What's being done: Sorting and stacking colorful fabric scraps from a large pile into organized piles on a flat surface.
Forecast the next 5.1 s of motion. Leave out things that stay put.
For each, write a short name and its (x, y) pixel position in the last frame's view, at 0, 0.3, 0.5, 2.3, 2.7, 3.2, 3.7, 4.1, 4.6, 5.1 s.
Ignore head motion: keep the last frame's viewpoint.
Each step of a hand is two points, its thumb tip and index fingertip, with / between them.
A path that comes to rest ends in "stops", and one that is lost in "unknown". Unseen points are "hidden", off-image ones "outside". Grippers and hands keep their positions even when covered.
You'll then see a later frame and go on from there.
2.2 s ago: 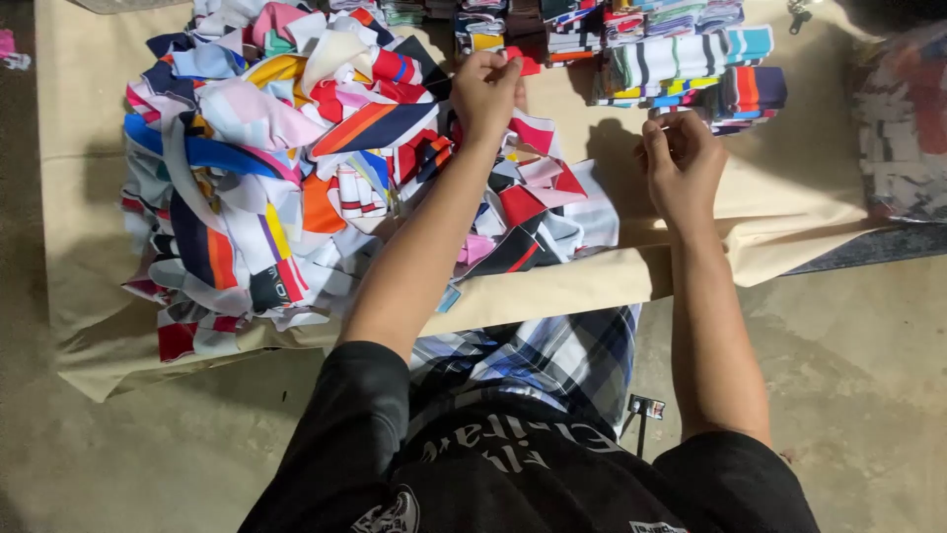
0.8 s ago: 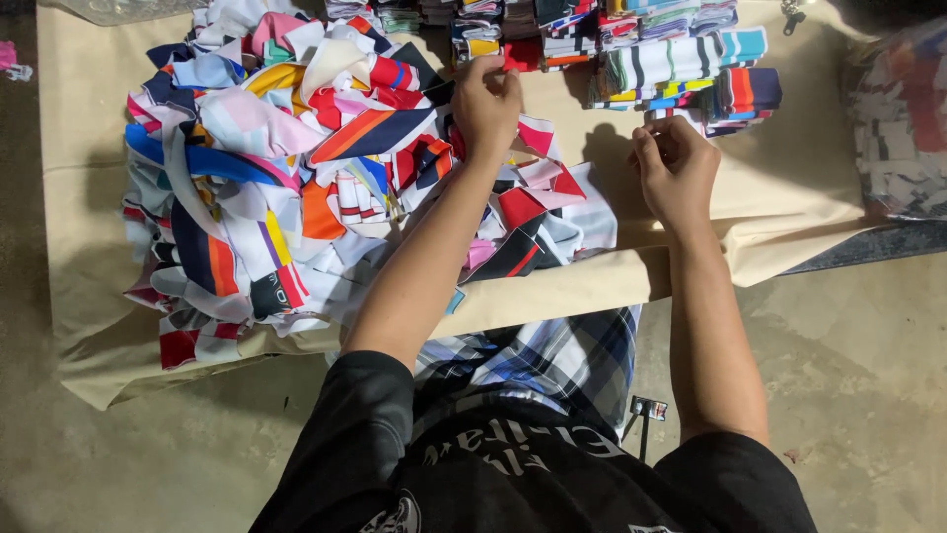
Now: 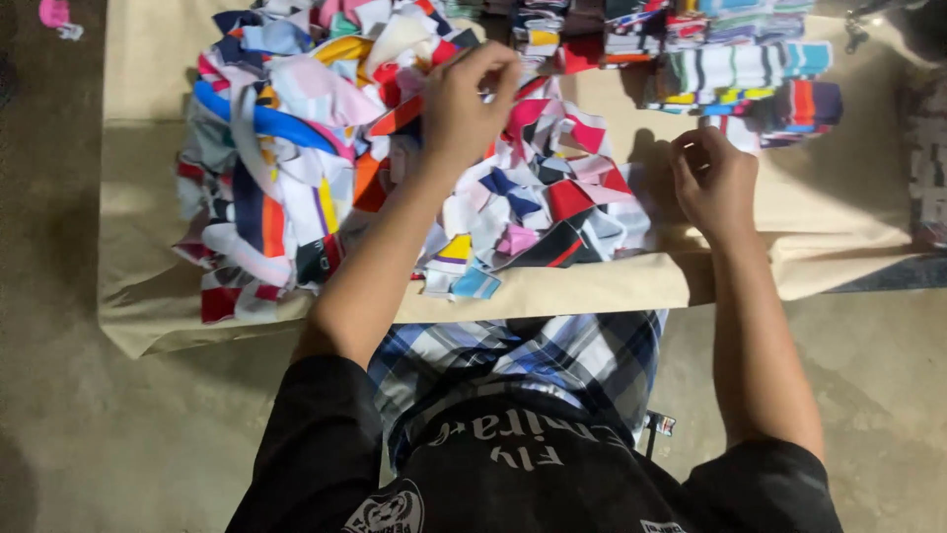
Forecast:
red fabric strip with pale underside: (388, 83) (388, 83) (388, 83) (388, 83) (389, 73) (535, 113) (545, 99) (517, 114) (512, 113) (522, 125)
left hand: (515, 70)/(513, 67) (479, 115)/(479, 114) (488, 123)/(486, 124) unknown
right hand: (680, 156)/(681, 149) (662, 147)/(673, 116) (604, 159)/(626, 140) (549, 96)/(562, 123) (548, 99)/(562, 123) (538, 132)/(536, 124) (564, 107)/(561, 86) (553, 133)/(539, 73) (522, 136)/(527, 140) (533, 119)/(531, 128)

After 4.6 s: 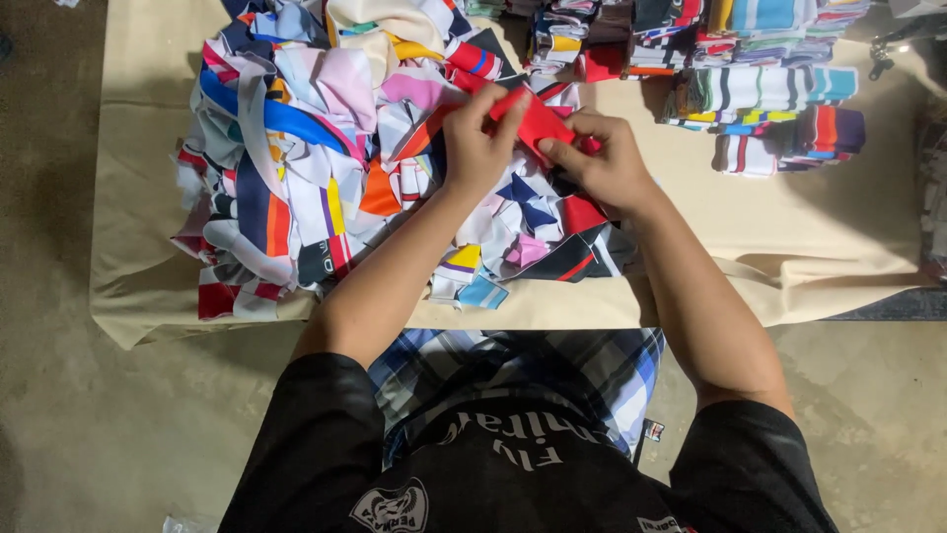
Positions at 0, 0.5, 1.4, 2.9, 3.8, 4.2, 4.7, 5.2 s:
red fabric strip with pale underside: (539, 124) (547, 137) (556, 143) (553, 141) (560, 151) (561, 133) stops
left hand: (523, 102)/(516, 108) (523, 102)/(498, 59) (549, 124)/(546, 130) (550, 132)/(563, 123) (546, 114)/(558, 115) (540, 112)/(552, 113) (550, 134)/(549, 132) (537, 136)/(519, 138)
right hand: (546, 147)/(550, 151) (557, 131)/(554, 139) (555, 119)/(561, 138) (565, 113)/(576, 145) (568, 148)/(553, 128) (569, 146)/(569, 141) (571, 126)/(578, 144) (575, 124)/(597, 124)

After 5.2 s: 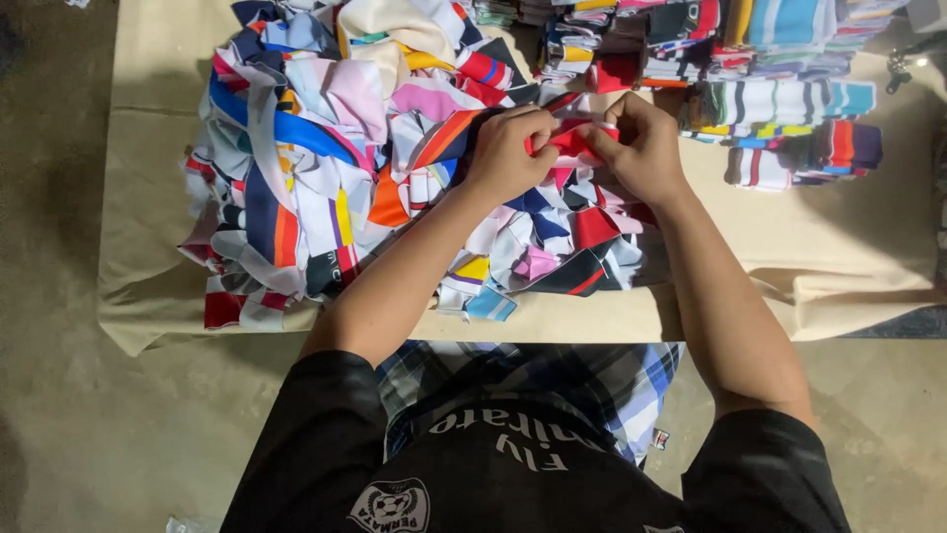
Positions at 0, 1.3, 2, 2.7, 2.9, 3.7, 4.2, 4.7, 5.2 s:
left hand: (548, 146)/(529, 148) (569, 136)/(565, 143) (560, 134)/(567, 125) (555, 131)/(558, 121) (550, 131)/(560, 124) (564, 148)/(578, 145) (570, 146)/(585, 132) (571, 141)/(571, 135) (571, 139)/(563, 130)
right hand: (585, 134)/(607, 135) (592, 131)/(592, 121) (606, 110)/(608, 108) (601, 116)/(599, 106) (613, 105)/(612, 104) (600, 118)/(598, 119) (583, 135)/(581, 133) (583, 128)/(580, 122) (584, 125)/(574, 125)

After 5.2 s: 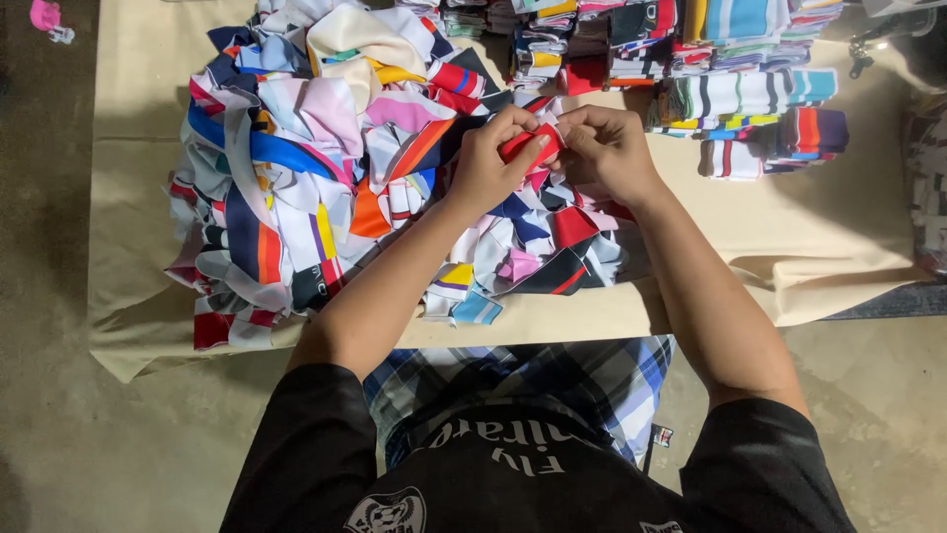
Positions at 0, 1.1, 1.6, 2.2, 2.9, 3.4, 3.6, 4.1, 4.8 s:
red fabric strip with pale underside: (536, 144) (584, 117) (564, 124) (552, 144) (560, 127) stops
right hand: (559, 127)/(550, 127) (647, 73)/(642, 73) (603, 101)/(598, 103) (563, 127)/(559, 133) (588, 100)/(588, 107) (595, 94)/(595, 98) (588, 98)/(588, 102) (580, 102)/(582, 107) (578, 105)/(580, 110)

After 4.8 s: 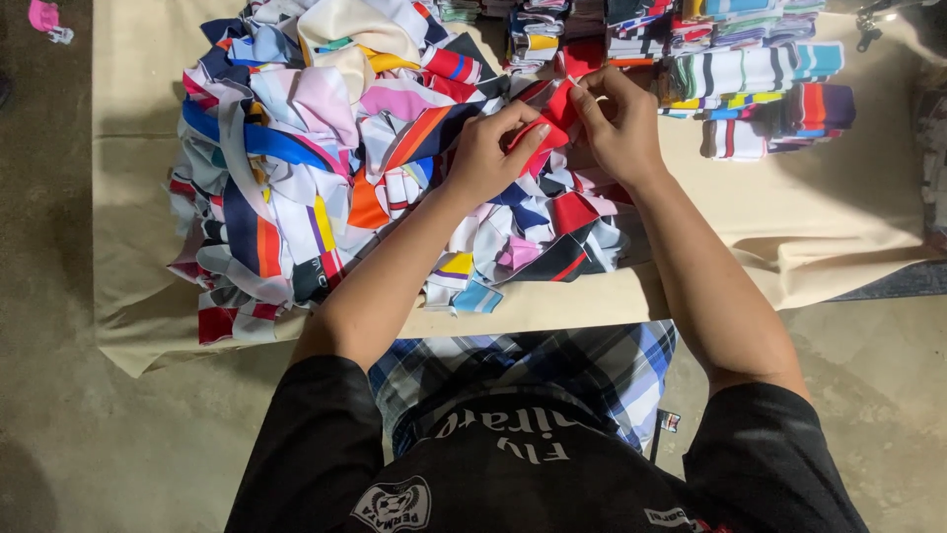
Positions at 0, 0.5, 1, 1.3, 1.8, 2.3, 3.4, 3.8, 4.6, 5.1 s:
right hand: (574, 91)/(576, 97) (571, 97)/(574, 98) (568, 102)/(569, 104) (570, 103)/(568, 104) (623, 57)/(615, 62) (600, 72)/(597, 73) (585, 81)/(586, 84) (583, 85)/(584, 85) stops

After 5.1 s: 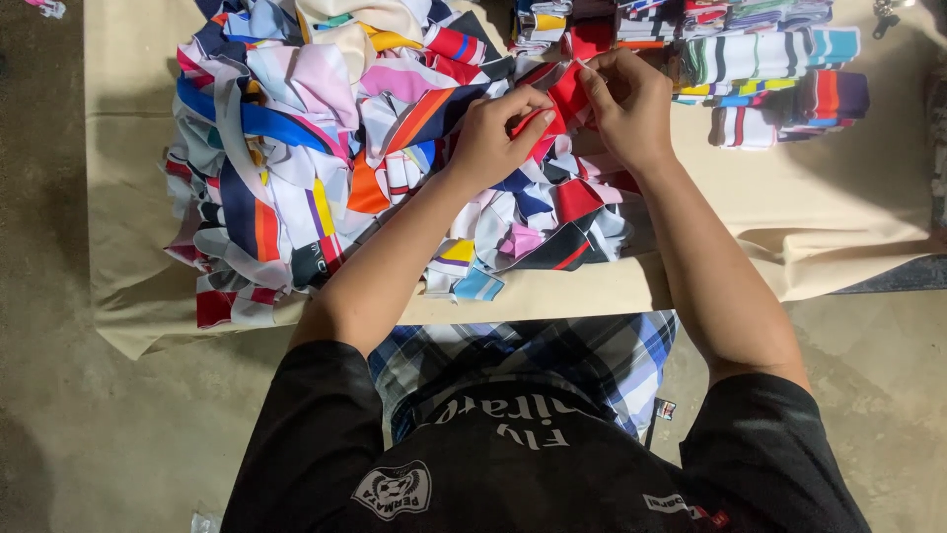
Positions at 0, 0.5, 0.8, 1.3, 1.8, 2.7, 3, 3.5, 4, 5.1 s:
right hand: (584, 72)/(587, 73) (584, 71)/(587, 72) (585, 71)/(586, 71) (582, 71)/(585, 71) (584, 70)/(585, 71) (583, 69)/(586, 72) (583, 70)/(585, 71) (583, 69)/(585, 71) (581, 69)/(584, 70) (599, 52)/(602, 53)

